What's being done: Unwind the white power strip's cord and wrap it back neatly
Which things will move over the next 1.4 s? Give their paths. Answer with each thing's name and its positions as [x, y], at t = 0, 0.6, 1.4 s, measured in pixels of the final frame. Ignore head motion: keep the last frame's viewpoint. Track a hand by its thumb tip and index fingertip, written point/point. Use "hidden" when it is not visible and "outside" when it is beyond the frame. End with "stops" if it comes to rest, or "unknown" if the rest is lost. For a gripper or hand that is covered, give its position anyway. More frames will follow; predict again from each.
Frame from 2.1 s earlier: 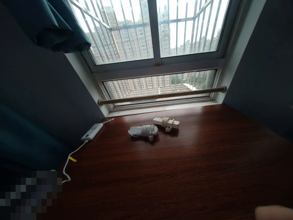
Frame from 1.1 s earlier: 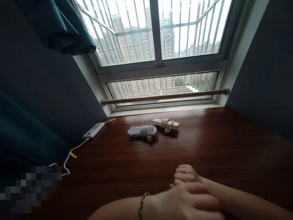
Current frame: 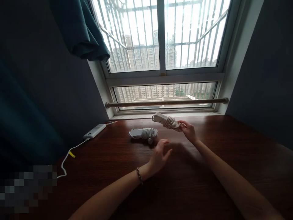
off-white power strip with cord: [168, 122] [174, 136] [169, 135]
left hand: [170, 149]/[169, 141] [165, 144]/[163, 132] [161, 143]/[158, 131]
right hand: [179, 125]/[177, 122] [181, 134]/[180, 127] [183, 129]/[178, 121]

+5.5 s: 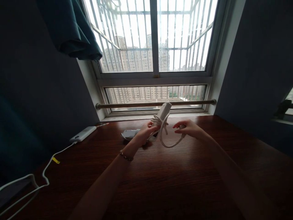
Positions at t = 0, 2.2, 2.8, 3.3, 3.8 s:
off-white power strip with cord: [159, 119] [134, 124] [139, 138] [166, 153] [168, 152]
left hand: [161, 127]/[158, 126] [126, 118]/[129, 114] [128, 145]/[134, 138] [147, 160]/[157, 149] [148, 161]/[159, 144]

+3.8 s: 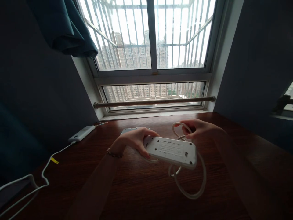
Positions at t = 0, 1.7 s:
off-white power strip with cord: [167, 150] [138, 118]
left hand: [147, 160]/[158, 143] [144, 115]/[145, 116]

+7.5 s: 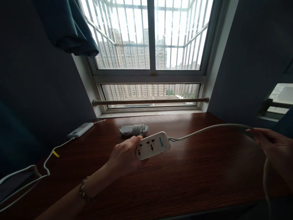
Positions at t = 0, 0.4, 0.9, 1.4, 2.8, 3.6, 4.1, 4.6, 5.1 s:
off-white power strip with cord: [146, 149] [156, 129] [165, 136] [158, 144] [166, 145] [175, 178] [162, 138] [174, 177] [168, 154]
left hand: [146, 157]/[143, 141] [159, 143]/[152, 130] [168, 146]/[161, 137] [152, 156]/[156, 144] [168, 150]/[168, 151] [171, 189]/[169, 177] [160, 133]/[167, 142] [158, 180]/[168, 178] [173, 165]/[167, 161]
right hand: [251, 132]/[249, 130] [197, 150]/[198, 154] [175, 152]/[172, 156] unknown

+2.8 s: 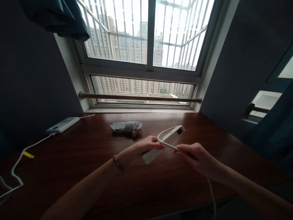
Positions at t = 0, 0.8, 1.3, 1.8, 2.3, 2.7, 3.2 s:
off-white power strip with cord: [163, 144] [171, 177] [158, 136] [171, 176] [165, 153] [160, 126] [164, 126]
left hand: [165, 148]/[164, 149] [168, 189]/[165, 176] [157, 132]/[163, 141] [157, 181]/[165, 178] [170, 164]/[163, 160] [166, 132]/[158, 132] [163, 123]/[164, 125]
right hand: [177, 155]/[177, 160] [185, 157]/[187, 155] [180, 199]/[183, 203] [204, 147]/[213, 154] [172, 133]/[182, 142] [173, 132]/[179, 140] [166, 136]/[169, 145]

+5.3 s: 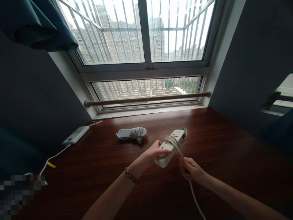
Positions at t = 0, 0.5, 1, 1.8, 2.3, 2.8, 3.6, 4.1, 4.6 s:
off-white power strip with cord: [170, 147] [178, 151] [205, 197] [201, 194] [201, 173] [192, 141] [181, 128] [182, 128] [212, 217]
left hand: [172, 152]/[164, 147] [171, 155]/[176, 159] [188, 204]/[188, 202] [193, 203]/[188, 184] [197, 181]/[183, 171] [184, 146]/[179, 142] [179, 130]/[180, 137] unknown
right hand: [181, 159]/[183, 170] [192, 166]/[192, 172] [199, 194]/[198, 189] [188, 170]/[182, 163] [206, 169]/[205, 165] [204, 142]/[220, 153] [190, 141]/[191, 153] [194, 144]/[194, 154] [205, 174]/[205, 177]

